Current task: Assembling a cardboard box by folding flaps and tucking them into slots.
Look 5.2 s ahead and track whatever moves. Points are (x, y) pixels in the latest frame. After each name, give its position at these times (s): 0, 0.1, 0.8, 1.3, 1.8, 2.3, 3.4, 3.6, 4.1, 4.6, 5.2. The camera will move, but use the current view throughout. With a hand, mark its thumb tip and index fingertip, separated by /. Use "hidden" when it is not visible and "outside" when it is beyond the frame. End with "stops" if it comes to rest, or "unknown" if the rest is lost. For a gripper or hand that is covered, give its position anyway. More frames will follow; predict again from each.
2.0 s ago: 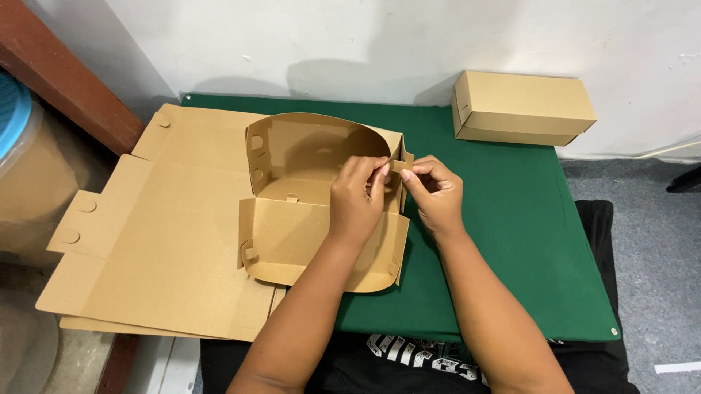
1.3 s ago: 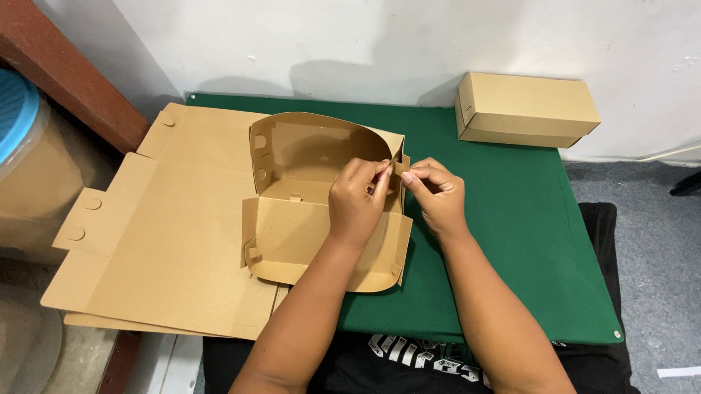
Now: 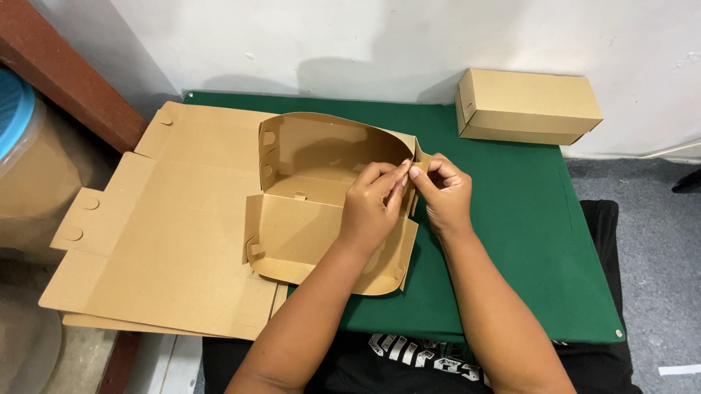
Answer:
brown cardboard box with hinged lid: (331, 202) (331, 203) (327, 203) (328, 201) (325, 199) (325, 200) (324, 200) (323, 201) (322, 200) (321, 199) (336, 169)
left hand: (403, 181)/(411, 168) (403, 181)/(411, 167) (402, 180)/(406, 158) (406, 187)/(402, 160) (389, 193)/(387, 183) (390, 188)/(390, 180) (399, 186)/(387, 184) (401, 184)/(389, 176) (384, 185)/(391, 172) (384, 194)/(395, 174) (408, 202)/(420, 191)
right hand: (408, 168)/(414, 179) (408, 169)/(414, 179) (410, 168)/(411, 175) (408, 170)/(410, 158) (421, 175)/(424, 179) (413, 185)/(412, 190) (399, 183)/(403, 184) (397, 181)/(401, 186) (409, 183)/(407, 183) (401, 183)/(400, 185) (457, 154)/(444, 140)

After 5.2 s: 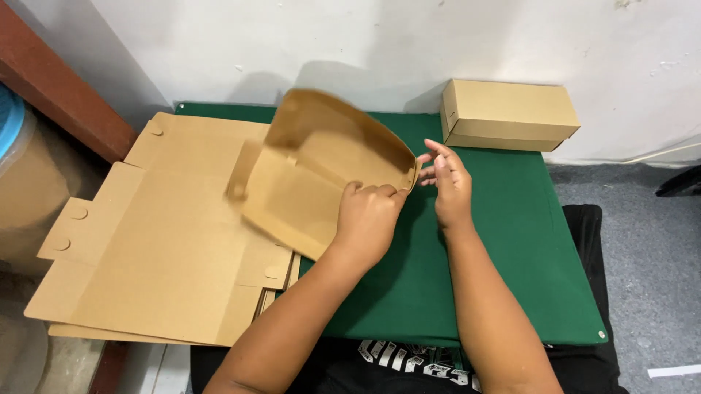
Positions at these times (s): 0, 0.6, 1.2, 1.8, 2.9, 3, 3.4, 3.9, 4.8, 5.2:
brown cardboard box with hinged lid: (323, 172) (366, 155) (363, 155) (387, 150) (396, 138) (396, 136) (404, 145) (394, 153) stops
left hand: (393, 203)/(405, 192) (339, 173)/(348, 182) (304, 150)/(272, 134) (319, 166)/(322, 140) (319, 187)/(314, 139) (318, 185)/(314, 135) (327, 176)/(323, 141) (311, 166)/(314, 148) (319, 168)/(318, 148) (324, 167)/(316, 145)
right hand: (439, 157)/(427, 143) (460, 152)/(450, 136) (440, 159)/(439, 147) (451, 166)/(452, 161) (457, 174)/(453, 189) (455, 174)/(453, 193) (471, 156)/(465, 178) (468, 167)/(462, 181) (451, 164)/(450, 175) (458, 163)/(452, 177)

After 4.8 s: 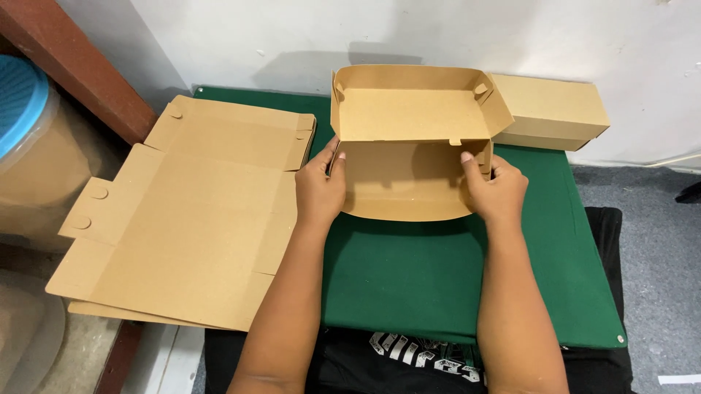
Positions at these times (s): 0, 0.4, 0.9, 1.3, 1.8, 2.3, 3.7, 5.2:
brown cardboard box with hinged lid: (414, 148) (414, 146) (413, 145) (416, 146) (409, 148) (406, 148) (413, 142) (401, 158)
left hand: (339, 159)/(339, 138) (344, 158)/(337, 136) (337, 147)/(335, 136) (340, 156)/(339, 133) (393, 182)/(387, 157) (386, 185)/(382, 183) (325, 166)/(322, 132) (323, 141)/(318, 127)
right hand: (473, 160)/(471, 171) (481, 159)/(473, 173) (486, 152)/(486, 156) (494, 155)/(491, 157) (426, 175)/(448, 136) (430, 187)/(444, 188) (467, 179)/(477, 144) (493, 151)/(491, 131)

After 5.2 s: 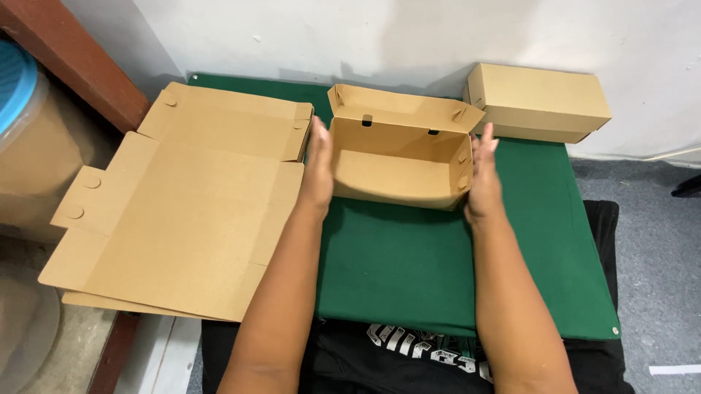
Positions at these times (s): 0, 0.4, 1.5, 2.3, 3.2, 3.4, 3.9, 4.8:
brown cardboard box with hinged lid: (402, 150) (409, 146) (419, 121) (392, 118) (391, 115) (395, 107) (411, 103) (418, 156)
left hand: (324, 131)/(318, 117) (334, 164)/(332, 123) (320, 141)/(321, 103) (370, 157)/(314, 108) (368, 148)/(328, 120) (364, 150)/(324, 118) (381, 169)/(344, 113) (333, 129)/(321, 107)
right hand: (495, 144)/(492, 124) (465, 175)/(478, 134) (474, 165)/(473, 165) (464, 149)/(459, 150) (377, 199)/(382, 200) (386, 196)/(392, 187) (490, 148)/(492, 129) (508, 154)/(535, 125)

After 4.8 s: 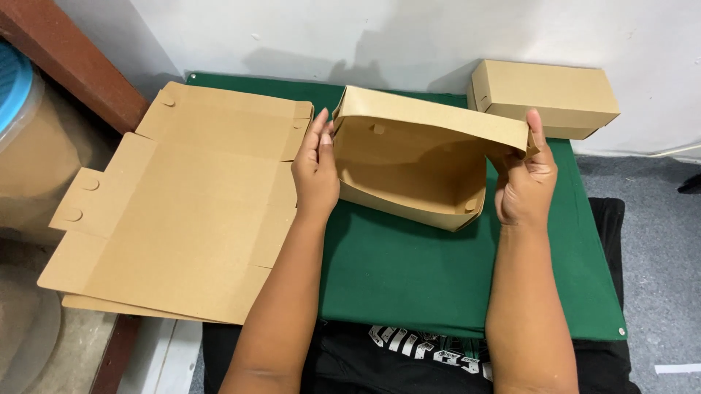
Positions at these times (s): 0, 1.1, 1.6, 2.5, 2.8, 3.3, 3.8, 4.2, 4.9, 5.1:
brown cardboard box with hinged lid: (418, 156) (403, 154) (403, 147) (401, 141) (398, 141) (390, 137) (384, 137) (388, 140) (402, 151) (402, 152)
left hand: (331, 130)/(319, 108) (319, 139)/(321, 114) (316, 135)/(302, 117) (361, 158)/(307, 102) (355, 146)/(299, 104) (338, 143)/(314, 136) (303, 126)/(299, 117) (322, 132)/(306, 119) (337, 131)/(326, 110) (348, 149)/(330, 111)
right hand: (511, 152)/(538, 123) (479, 155)/(495, 128) (474, 153)/(484, 123) (475, 153)/(478, 129) (470, 165)/(470, 138) (447, 174)/(451, 142) (446, 163)/(446, 149) (449, 151)/(456, 135) (476, 148)/(479, 119) (457, 160)/(489, 115)

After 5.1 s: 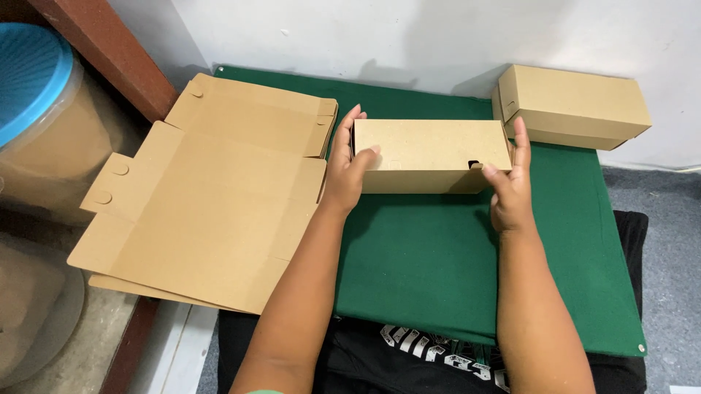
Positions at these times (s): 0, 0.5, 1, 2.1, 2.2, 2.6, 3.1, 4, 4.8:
left hand: (376, 148)/(360, 110) (383, 163)/(366, 110) (384, 166)/(369, 113) (339, 130)/(332, 99) (380, 147)/(350, 97) (410, 179)/(390, 127) (405, 173)/(376, 120) (369, 133)/(347, 109) (380, 143)/(368, 106)
right hand: (485, 165)/(521, 121) (479, 168)/(511, 126) (520, 151)/(529, 124) (536, 156)/(540, 118) (522, 156)/(547, 114) (454, 186)/(469, 143) (450, 179)/(468, 143) (483, 169)/(508, 132) (510, 149)/(517, 117)

